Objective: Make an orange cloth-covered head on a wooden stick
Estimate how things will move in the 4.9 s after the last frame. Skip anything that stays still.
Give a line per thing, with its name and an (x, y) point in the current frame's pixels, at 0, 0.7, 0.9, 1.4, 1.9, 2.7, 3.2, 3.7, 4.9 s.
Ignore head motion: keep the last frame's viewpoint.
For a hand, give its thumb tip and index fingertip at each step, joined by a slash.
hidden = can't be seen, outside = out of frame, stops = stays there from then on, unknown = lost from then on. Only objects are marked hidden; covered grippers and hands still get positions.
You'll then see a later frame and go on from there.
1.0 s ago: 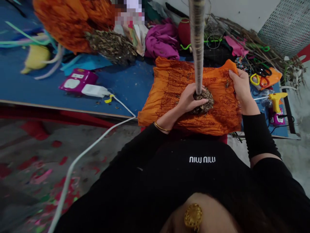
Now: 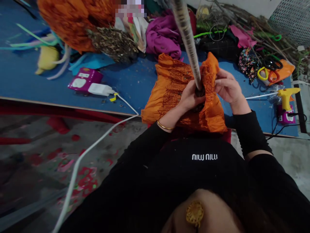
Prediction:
orange patterned cloth: (183, 93) (184, 93) (183, 94) (184, 93) (184, 93) (181, 96) (184, 98) (193, 100) (188, 101)
long wooden stick: (189, 41) (199, 44) (192, 45) (195, 48) (194, 48) (186, 40) (218, 34) (229, 22) (230, 31)
ball of dried plant stuffing: (200, 100) (201, 94) hidden hidden hidden hidden hidden (193, 97) (191, 100)
left hand: (208, 96)/(203, 87) (209, 97)/(204, 87) (207, 94)/(203, 86) (208, 94)/(204, 85) (203, 95)/(204, 82) (206, 92)/(199, 65) (203, 88)/(202, 67) (188, 82)/(194, 81) (173, 87)/(169, 80)
right hand: (212, 74)/(206, 72) (201, 101)/(199, 86) (197, 96)/(198, 85) (203, 97)/(199, 86) (196, 96)/(197, 90) (193, 92)/(194, 79) (195, 91)/(199, 78) (196, 89)/(198, 78) (196, 85)/(197, 74)

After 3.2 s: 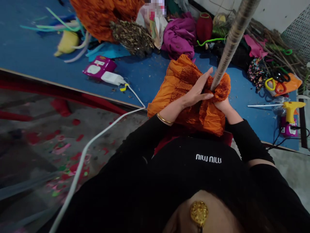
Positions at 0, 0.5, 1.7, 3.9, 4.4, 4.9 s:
orange patterned cloth: (191, 98) (199, 101) (194, 102) (210, 92) (217, 87) (217, 90)
long wooden stick: (232, 43) (245, 34) (244, 42) (261, 54) (263, 43) (264, 48)
left hand: (211, 91)/(212, 71) (197, 83)/(202, 83) (183, 87)/(180, 79) (209, 79)/(217, 72) (221, 96)/(211, 89) (215, 92)/(215, 90)
right hand: (203, 92)/(207, 81) (204, 91)/(207, 81) (205, 87)/(207, 77) (208, 87)/(216, 77) (217, 81)/(223, 79) (219, 79)/(220, 76)

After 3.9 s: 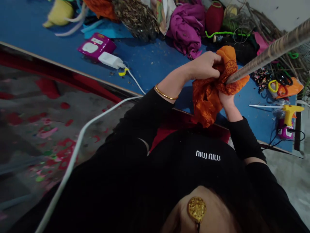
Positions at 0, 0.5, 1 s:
orange patterned cloth: (214, 87) (221, 84) (221, 87)
long wooden stick: (269, 55) (273, 43) (273, 49)
left hand: (215, 73)/(224, 67) (225, 93)/(215, 85) (220, 88)/(220, 86)
right hand: (212, 82)/(221, 74) (222, 77)/(227, 77) (224, 76)/(225, 73)

